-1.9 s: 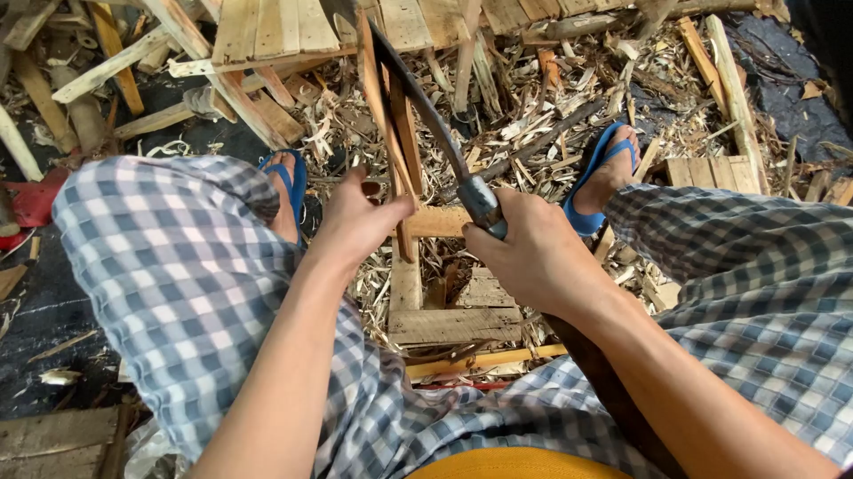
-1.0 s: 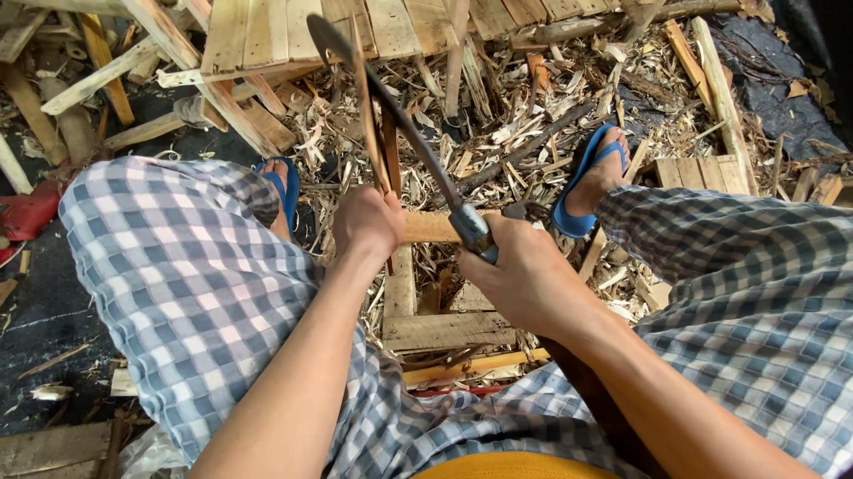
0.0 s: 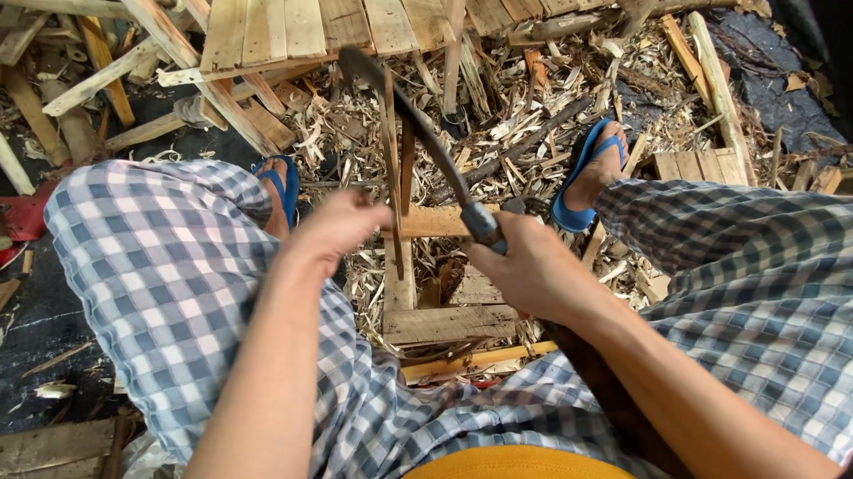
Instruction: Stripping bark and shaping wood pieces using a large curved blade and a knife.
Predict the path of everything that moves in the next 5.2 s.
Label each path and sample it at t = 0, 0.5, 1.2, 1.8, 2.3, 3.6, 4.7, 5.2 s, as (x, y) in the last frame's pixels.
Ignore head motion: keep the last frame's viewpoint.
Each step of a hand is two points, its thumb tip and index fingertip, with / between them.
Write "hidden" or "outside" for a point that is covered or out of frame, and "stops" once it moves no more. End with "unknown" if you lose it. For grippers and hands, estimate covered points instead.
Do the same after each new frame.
large curved blade with long wooden handle: (480, 221) (474, 237) (468, 207) (426, 256) (419, 265) (440, 257) (482, 232) (533, 213)
joined wooden slats: (396, 166) (397, 181) (369, 132) (365, 203) (364, 207) (369, 198) (387, 189) (392, 194)
left hand: (384, 218)/(363, 201) (237, 168)/(226, 143) (215, 179)/(213, 153) (212, 167)/(211, 154) (288, 153)/(298, 182) (300, 135)/(319, 181) (349, 124)/(363, 154) (348, 119)/(365, 156)
right hand: (476, 253)/(484, 249) (476, 272)/(488, 275) (464, 252)/(475, 246) (432, 290)/(447, 278) (423, 300)/(436, 289) (441, 299)/(449, 281) (468, 270)/(484, 277) (513, 223)/(523, 243)

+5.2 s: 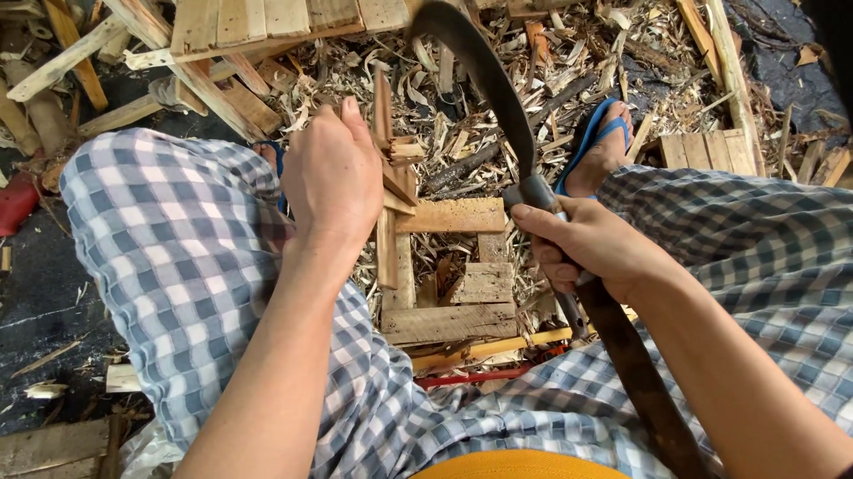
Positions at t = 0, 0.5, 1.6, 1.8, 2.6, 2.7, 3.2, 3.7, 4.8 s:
large curved blade with long wooden handle: (537, 197) (493, 254) (489, 250) (489, 250) (489, 250) (489, 250) (489, 250) (489, 250) (523, 192)
joined wooden slats: (389, 180) (399, 175) (404, 175) (409, 180) (411, 180) (403, 178) (418, 179) (443, 176) (401, 167)
left hand: (342, 100)/(361, 140) (378, 91)/(389, 129) (379, 120)/(393, 142) (385, 121)/(397, 144) (382, 135)/(391, 139) (372, 133)/(384, 137) (384, 134)/(393, 142) (412, 109)/(421, 138) (346, 61)/(364, 108)
right hand: (515, 208)/(525, 229) (491, 273)/(507, 256) (490, 161)/(499, 146) (466, 154)/(471, 155) (438, 188)/(428, 197) (440, 176)/(432, 199) (405, 178)/(421, 201) (433, 172)/(428, 184) (538, 200)/(512, 242)

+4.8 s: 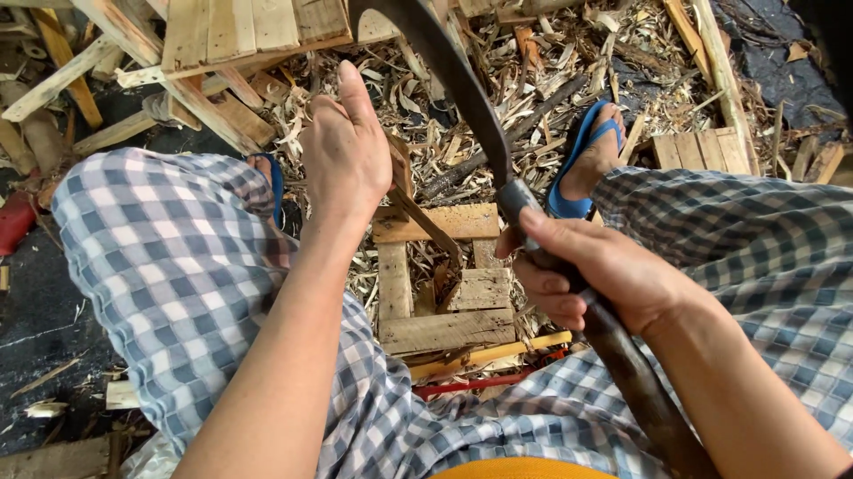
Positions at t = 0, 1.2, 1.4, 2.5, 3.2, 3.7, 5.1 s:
large curved blade with long wooden handle: (518, 204) (481, 231) (479, 232) (474, 221) (467, 220) (472, 225) (470, 238)
joined wooden slats: (399, 180) (406, 186) (403, 181) (373, 119) (367, 124) (411, 191) (409, 195)
left hand: (343, 77)/(362, 122) (367, 63)/(376, 114) (381, 85)/(368, 120) (395, 150)/(404, 183) (397, 125)/(405, 162) (376, 109)/(398, 173) (367, 113)/(391, 170)
right hand: (534, 211)/(509, 253) (475, 246)/(492, 286) (469, 249)/(493, 286) (472, 233)/(485, 274) (460, 235)/(480, 273) (466, 238)/(483, 277) (463, 239)/(475, 278)

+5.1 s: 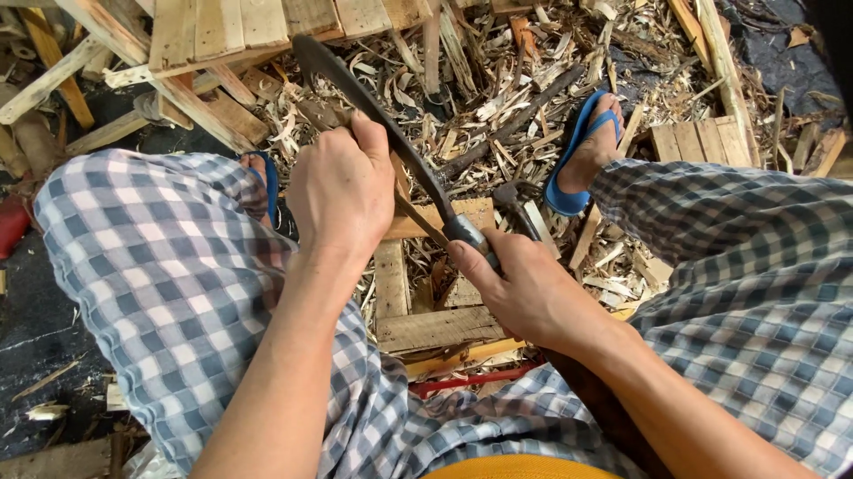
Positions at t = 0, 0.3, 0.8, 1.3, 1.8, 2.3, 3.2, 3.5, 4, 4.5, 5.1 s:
large curved blade with long wooden handle: (464, 234) (462, 240) (464, 239) (480, 196) (460, 236) (466, 253) (461, 251) (461, 251) (478, 253) stops
joined wooden slats: (400, 190) (389, 196) (395, 196) (394, 197) (396, 203) (401, 211) (373, 177) (375, 193) (389, 187) (405, 196) (400, 190)
left hand: (353, 105)/(380, 164) (343, 111)/(370, 172) (346, 115)/(380, 169) (351, 125)/(380, 169) (348, 124)/(376, 165) (348, 126)/(376, 162) (389, 194)/(356, 166) (340, 125)/(351, 184) (350, 109)/(365, 172) (362, 124)/(376, 183) (352, 124)/(369, 179)
right hand: (456, 235)/(470, 275) (450, 247)/(469, 284) (457, 244)/(467, 275) (470, 228)/(487, 266) (459, 245)/(476, 291) (458, 270)/(481, 295) (453, 261)/(468, 292) (454, 266)/(469, 287) (467, 275)/(485, 290) (469, 274)/(493, 291) (466, 272)/(483, 288)

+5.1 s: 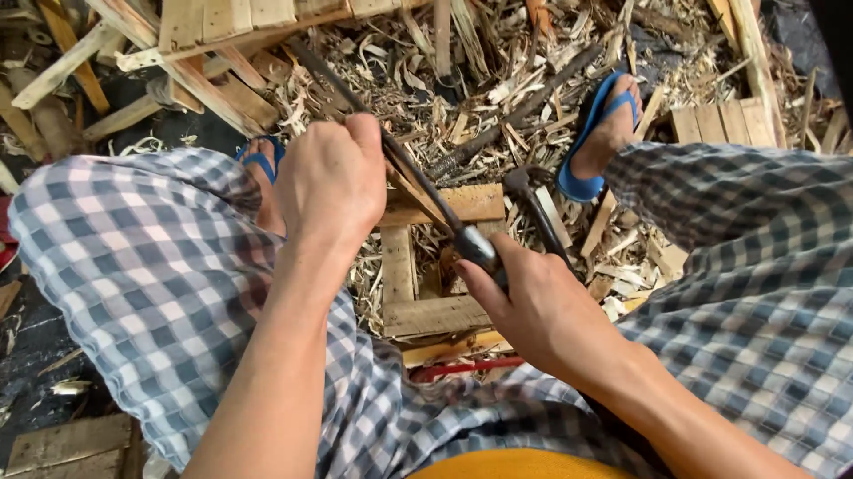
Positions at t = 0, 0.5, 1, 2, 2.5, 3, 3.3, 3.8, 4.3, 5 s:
large curved blade with long wooden handle: (475, 246) (488, 235) (485, 234) (498, 255) (478, 263) (480, 267) (481, 265) (483, 262) (495, 262) (496, 254)
joined wooden slats: (397, 180) (409, 194) (407, 185) (399, 166) (393, 190) (402, 194) (406, 196) (414, 197) (416, 201) (403, 189)
left hand: (347, 110)/(365, 168) (375, 97)/(387, 144) (368, 94)/(384, 146) (362, 81)/(374, 174) (357, 123)/(368, 194) (362, 132)/(383, 193) (359, 125)/(383, 197) (384, 121)/(399, 190) (374, 125)/(396, 202) (367, 107)/(385, 183)
right hand: (465, 264)/(483, 281) (475, 261)/(490, 287) (474, 259)/(486, 280) (486, 283)/(511, 300) (468, 295)/(493, 298) (489, 309)/(479, 299) (477, 308)/(488, 287) (477, 310)/(489, 300) (489, 302)/(497, 302) (487, 296)/(507, 307)

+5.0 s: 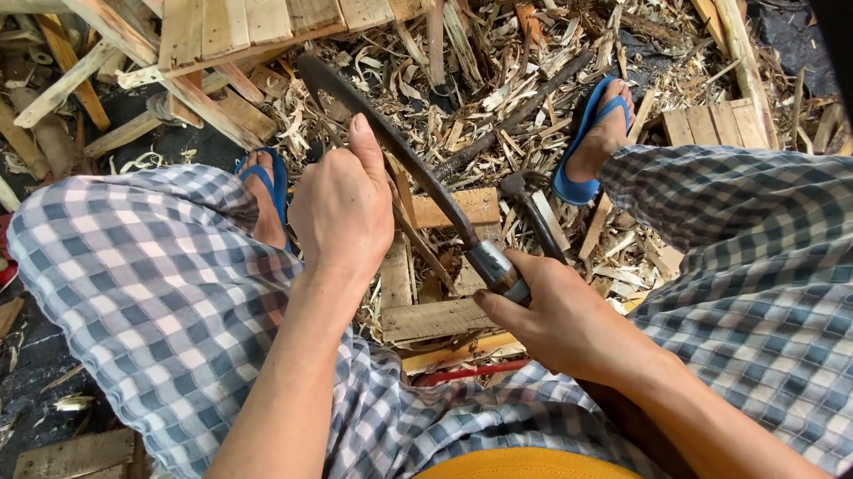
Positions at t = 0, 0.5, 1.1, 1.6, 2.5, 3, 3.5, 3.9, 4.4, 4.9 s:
large curved blade with long wooden handle: (492, 265) (497, 241) (472, 258) (476, 256) (478, 250) (485, 249) (500, 243) (499, 242) (491, 259) (488, 230)
joined wooden slats: (399, 202) (397, 206) (399, 212) (361, 130) (410, 202) (407, 217) (395, 179) (401, 172) (409, 190) (423, 176)
left hand: (361, 123)/(381, 196) (361, 122)/(370, 192) (360, 134)/(379, 201) (369, 132)/(391, 194) (377, 141)/(376, 211) (385, 133)/(391, 197) (373, 107)/(377, 198) (378, 112)/(376, 205) (380, 143)/(381, 216) (396, 123)/(400, 167)
right hand: (484, 306)/(504, 317) (481, 288)/(507, 304) (475, 296)/(471, 280) (469, 294)/(475, 281) (477, 292)/(475, 283) (478, 290)/(489, 285) (494, 297)/(502, 301) (494, 296)/(502, 300) (471, 286)/(510, 300) (476, 251)/(489, 267)

